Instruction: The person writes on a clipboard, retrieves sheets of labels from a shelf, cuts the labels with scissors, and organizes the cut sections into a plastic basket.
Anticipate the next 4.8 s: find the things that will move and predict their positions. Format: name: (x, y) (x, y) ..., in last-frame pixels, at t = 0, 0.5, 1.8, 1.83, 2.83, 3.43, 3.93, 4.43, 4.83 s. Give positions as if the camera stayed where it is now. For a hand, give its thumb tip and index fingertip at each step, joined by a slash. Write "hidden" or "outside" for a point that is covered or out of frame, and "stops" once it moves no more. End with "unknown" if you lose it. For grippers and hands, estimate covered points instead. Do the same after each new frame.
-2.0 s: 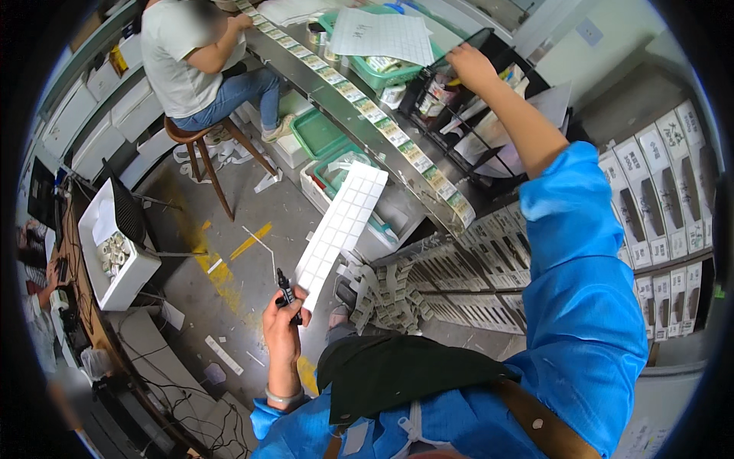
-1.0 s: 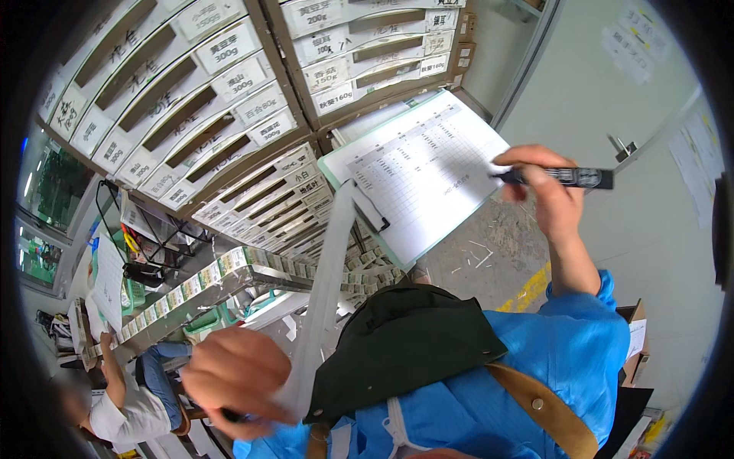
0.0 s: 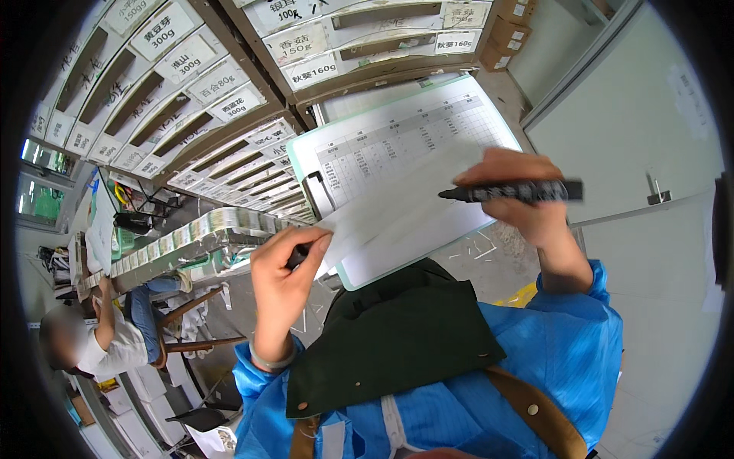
white label strip: (396, 207) hidden (398, 201) (397, 201) (401, 200) (401, 201) (407, 188) (424, 191) (438, 207)
black marker: (514, 192) (443, 168) (449, 168) (447, 171) (467, 159) (469, 150) (467, 194) (417, 269) (422, 331)
black marker cap: (297, 256) hidden (318, 239) (318, 240) (317, 239) (314, 239) (326, 247) (355, 278) (366, 319)
right hand: (475, 209)/(461, 181) (424, 189)/(417, 177) (428, 191)/(426, 182) (427, 192)/(426, 183) (441, 175)/(441, 167) (446, 165)/(447, 161) (434, 216)/(431, 195) (390, 291)/(377, 270) (382, 333)/(381, 314)

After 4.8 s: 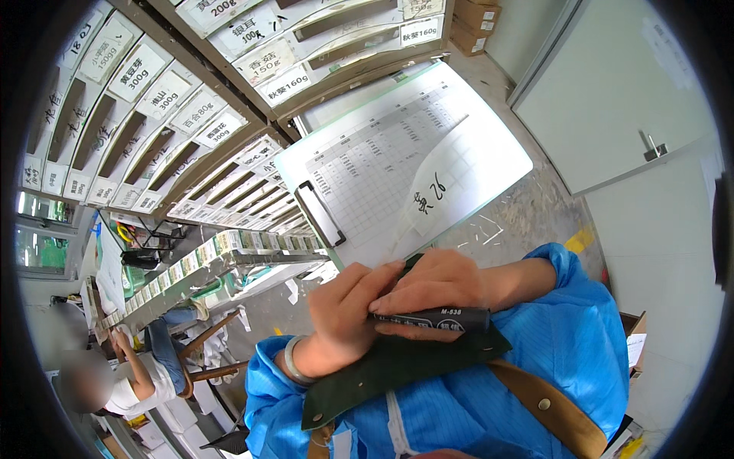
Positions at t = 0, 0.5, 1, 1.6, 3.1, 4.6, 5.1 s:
white label strip: (428, 195) (371, 203) (197, 275) (232, 322) (240, 297) (329, 404) (432, 449)
black marker: (430, 320) (279, 356) (195, 406) (221, 370) (272, 361) (264, 410) (453, 454)
black marker cap: (374, 317) (267, 364) (206, 384) (234, 370) hidden hidden (462, 442)
green clipboard with forms: (404, 166) (404, 166) (402, 166) (406, 100) (300, 283) (255, 323) (381, 409)
shallow white drawer: (342, 106) (342, 106) (342, 106) hidden (379, 134) hidden hidden
left hand: (384, 290)/(395, 262) (285, 311)/(285, 306) (205, 355)/(201, 352) (238, 339)/(231, 337) (273, 327)/(260, 328) (268, 378)/(256, 375) (446, 440)/(446, 434)
right hand: (390, 328)/(385, 308) (427, 321)/(415, 298) (439, 216)/(428, 228) (443, 189)/(436, 157) (455, 171)/(436, 172) (326, 276)/(300, 260) (375, 360)/(378, 361)

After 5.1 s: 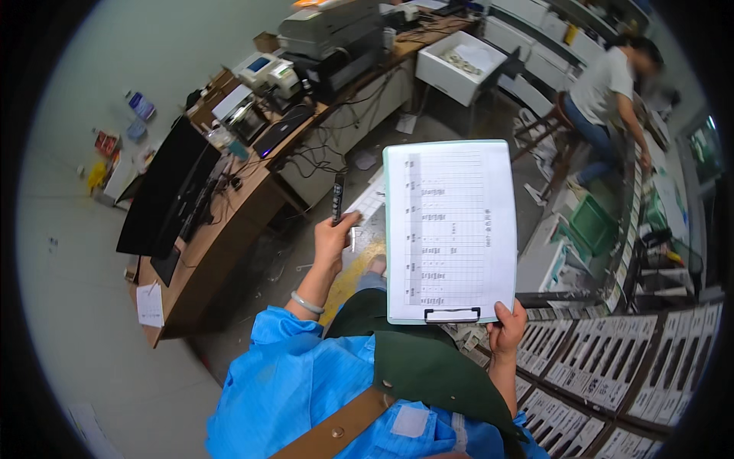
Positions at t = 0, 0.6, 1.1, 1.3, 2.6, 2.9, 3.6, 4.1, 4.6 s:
white label strip: (368, 199) (242, 232) (238, 268) hidden hidden (285, 182) (524, 118) (589, 169) (610, 181)
black marker: (337, 200) (244, 237) (248, 269) (242, 272) (242, 230) (301, 154) (550, 211) (594, 205) (617, 212)
black marker cap: (336, 219) (233, 248) (241, 282) (240, 275) (233, 238) (288, 162) hidden hidden hidden
green clipboard with forms: (450, 232) (292, 110) (180, 80) (142, 150) hidden hidden hidden hidden hidden
left hand: (360, 219)/(361, 223) (242, 248)/(240, 247) (244, 280)/(243, 282) (237, 284)/(238, 288) (245, 237)/(242, 239) (301, 168)/(300, 170) (521, 144)/(540, 148) (596, 140)/(608, 150) (629, 133)/(636, 134)
right hand: (501, 305)/(494, 301) (340, 136)/(336, 139) (201, 56)/(204, 55) (159, 124)/(163, 126) (254, 141)/(255, 146) (320, 164)/(329, 158) (544, 199)/(546, 200) (580, 198)/(588, 195) (612, 204)/(616, 205)

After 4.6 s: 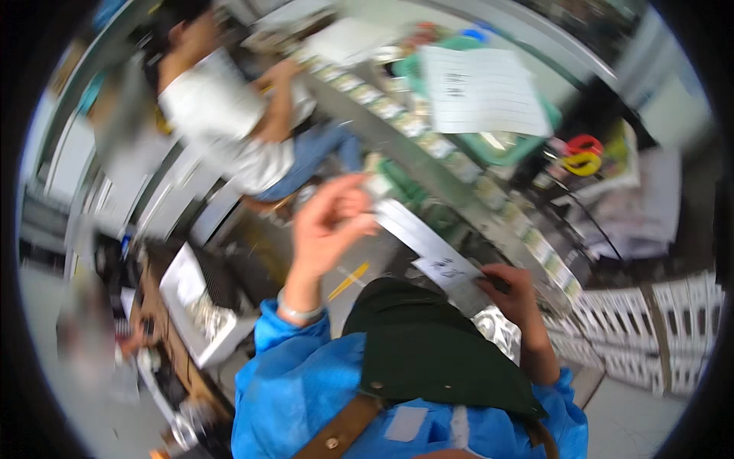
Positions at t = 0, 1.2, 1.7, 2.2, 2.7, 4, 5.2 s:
white label strip: (434, 252) (467, 81) (419, 75) (455, 85) (460, 109) (469, 346) outside
black marker: (495, 282) (508, 134) (473, 155) (519, 190) (516, 175) (395, 427) hidden
stack of white label sheets: (484, 92) (487, 65) (462, 77) (488, 83) (486, 99) (495, 354) outside
green plastic basket: (482, 115) (482, 115) (482, 115) (486, 114) (480, 111) (492, 312) outside
left hand: (367, 213)/(367, 177) (442, 87)/(461, 96) (420, 89)/(426, 82) (444, 87)/(457, 91) (391, 85)/(399, 86) (473, 295)/(488, 286) (574, 455)/(574, 453)
right hand: (479, 284)/(482, 271) (515, 140)/(510, 109) (484, 143)/(484, 122) (509, 172)/(520, 187) (501, 165)/(499, 170) (390, 431)/(390, 420) outside

